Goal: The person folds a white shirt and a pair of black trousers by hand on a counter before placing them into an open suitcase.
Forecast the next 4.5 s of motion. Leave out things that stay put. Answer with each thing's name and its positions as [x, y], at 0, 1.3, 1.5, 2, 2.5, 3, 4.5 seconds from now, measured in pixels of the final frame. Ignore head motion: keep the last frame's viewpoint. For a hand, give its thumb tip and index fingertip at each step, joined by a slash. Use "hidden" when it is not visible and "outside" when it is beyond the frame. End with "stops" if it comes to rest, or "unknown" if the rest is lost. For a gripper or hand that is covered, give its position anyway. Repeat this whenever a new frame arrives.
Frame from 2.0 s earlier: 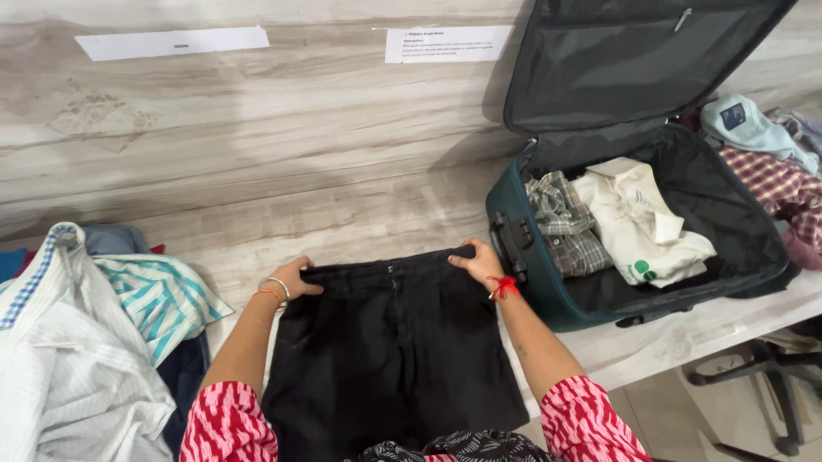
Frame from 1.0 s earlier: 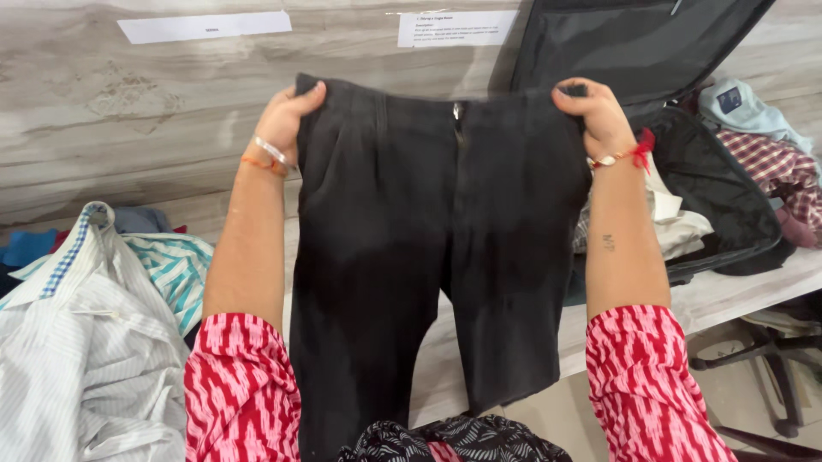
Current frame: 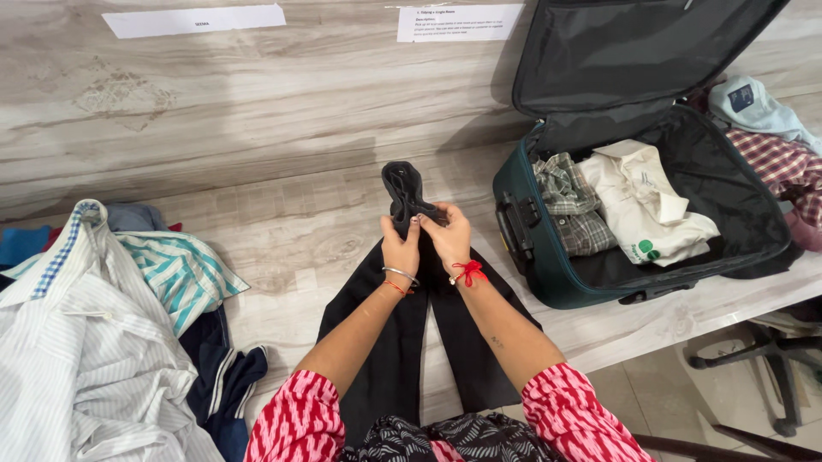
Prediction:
black trousers: [417, 293] [428, 316] [446, 329] [470, 361] [492, 378] [517, 395] [268, 294]
left hand: [415, 218]/[401, 223] [414, 271]/[419, 254] [425, 285]/[432, 236] [495, 334]/[475, 303] [534, 381]/[531, 344] [555, 411]/[556, 367] [105, 319]/[58, 323]
right hand: [422, 216]/[428, 206] [489, 272]/[492, 236] [507, 285]/[512, 258] [528, 337]/[522, 304] [540, 309]/[506, 305] [563, 314]/[542, 301] [343, 274]/[341, 242]

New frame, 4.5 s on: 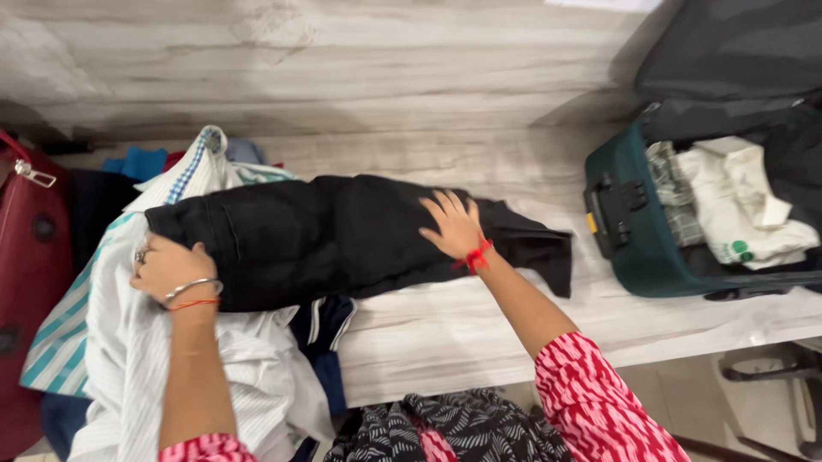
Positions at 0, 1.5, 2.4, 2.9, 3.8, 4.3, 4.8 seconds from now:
left hand: [206, 239]/[164, 235] [369, 258]/[350, 226] [358, 280]/[366, 256] [318, 258]/[326, 236] [427, 258]/[413, 227] stops
right hand: [423, 234]/[425, 202] [569, 241]/[570, 226] [576, 220]/[571, 215] [589, 214]/[584, 211] [532, 241]/[550, 214] [558, 215]/[574, 204] [547, 233]/[571, 217]

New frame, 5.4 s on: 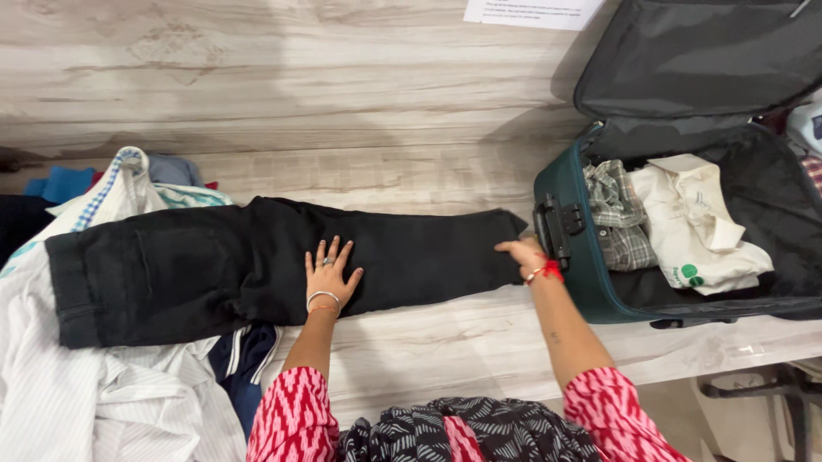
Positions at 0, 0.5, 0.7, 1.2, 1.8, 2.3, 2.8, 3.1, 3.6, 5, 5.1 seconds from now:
black trousers: [283, 263] [409, 260] [457, 257] [417, 244] [373, 255] [371, 259] [368, 255] [371, 256] [375, 255] [353, 253] [344, 248]
left hand: [360, 269]/[349, 241] [417, 275]/[413, 249] [375, 282]/[367, 257] [293, 279]/[260, 284] [264, 268]/[242, 262] [380, 280]/[375, 250] [359, 266]/[335, 237] [357, 263]/[334, 234] [362, 264]/[338, 235] [302, 249]/[336, 242] [280, 249]/[323, 236]
right hand: [496, 245]/[498, 244] [621, 209]/[659, 186] [672, 202]/[705, 185] [538, 211]/[549, 163] [338, 278]/[355, 230] [426, 253]/[445, 231] [417, 260]/[437, 225] [422, 256]/[444, 220] [434, 253]/[453, 222] [364, 257]/[370, 218] [331, 267]/[343, 229]

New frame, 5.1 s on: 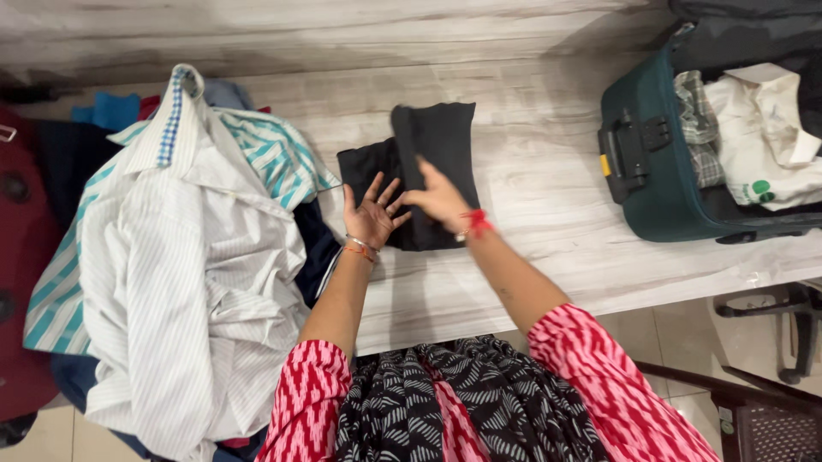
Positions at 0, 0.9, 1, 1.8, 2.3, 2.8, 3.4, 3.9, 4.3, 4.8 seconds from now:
black trousers: [414, 180] [377, 187] [375, 186] [394, 178] [460, 193] [541, 187] [795, 129] [693, 163] [682, 163] [673, 162]
left hand: [346, 182]/[387, 168] [355, 187]/[332, 160] [358, 188]/[331, 161] [369, 185]/[342, 160] [434, 191]/[385, 185] [490, 168]/[474, 172] [716, 130]/[741, 89] [626, 181]/[628, 154] [620, 173]/[623, 144] [625, 168]/[617, 149]
right hand: [407, 199]/[413, 159] [365, 250]/[373, 197] [361, 250]/[370, 195] [379, 242]/[384, 192] [491, 203]/[523, 186] [569, 195]/[581, 174] [809, 143]/outside [708, 192]/[712, 153] [687, 208]/[672, 131] [679, 209]/[664, 133]

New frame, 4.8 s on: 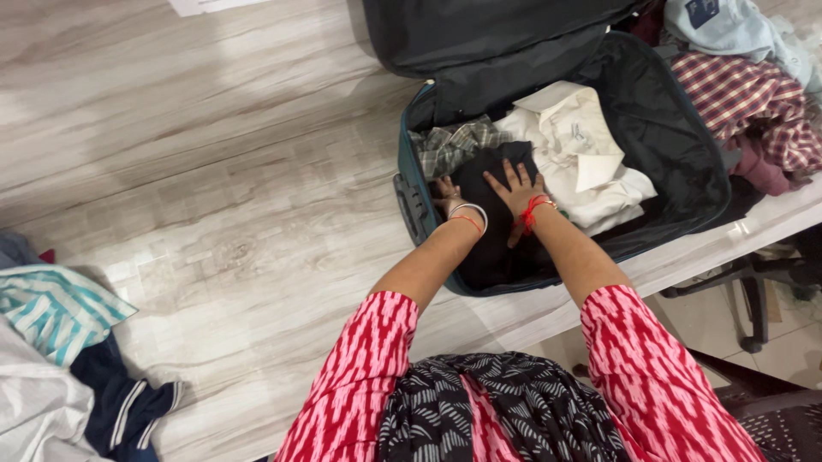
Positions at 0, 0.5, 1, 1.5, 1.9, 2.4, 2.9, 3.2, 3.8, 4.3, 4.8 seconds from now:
black trousers: [495, 205] [485, 212] [494, 223] stops
white pinstriped shirt with blue checked collar band: [36, 404] [36, 404] [36, 404] [29, 419] [44, 413] [116, 420] [272, 379] [292, 379] [341, 391] [445, 413] [459, 408]
left hand: [461, 214]/[452, 195] [439, 233]/[436, 208] [249, 335]/[234, 310] [124, 355]/[89, 338] [114, 312]/[107, 305] [317, 354]/[321, 325] [243, 311]/[232, 289] [292, 335]/[293, 314] [360, 397]/[367, 378] [417, 425]/[415, 367] outside/[426, 412]
right hand: [515, 250]/[485, 174] [481, 198]/[482, 180] [296, 294]/[283, 271] [255, 330]/[261, 283] [250, 330]/[257, 284] [296, 318]/[294, 314] [454, 289]/[460, 278] [408, 309]/[441, 282] [399, 312]/[442, 285] [494, 415]/[494, 383] outside

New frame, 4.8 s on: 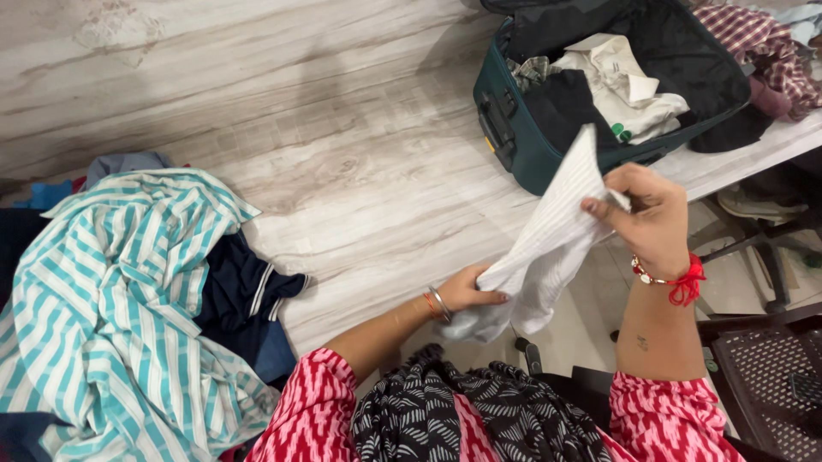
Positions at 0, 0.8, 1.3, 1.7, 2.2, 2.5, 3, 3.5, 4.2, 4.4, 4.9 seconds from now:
white pinstriped shirt with blue checked collar band: [539, 257] [584, 279] [527, 268] [500, 265] [425, 242] [436, 234] [435, 270] [403, 212] [400, 228] [398, 229] [398, 216]
left hand: [504, 299]/[508, 271] [433, 240]/[437, 222] [472, 156]/[524, 158] [485, 197]/[519, 175] [299, 170]/[312, 135] [258, 163]/[249, 154] [200, 249]/[215, 230] [368, 160]/[355, 129] [276, 227]/[265, 224] [291, 224]/[289, 228] [298, 199]/[288, 199]
right hand: [585, 207]/[603, 199] [753, 128]/[764, 125] [486, 211]/[484, 193] [516, 221]/[488, 167] [539, 151]/[535, 142] [600, 125]/[585, 107] [647, 135]/[628, 145] [418, 146]/[429, 109] [493, 186]/[496, 184] [491, 183]/[496, 178] [491, 170]/[499, 165]

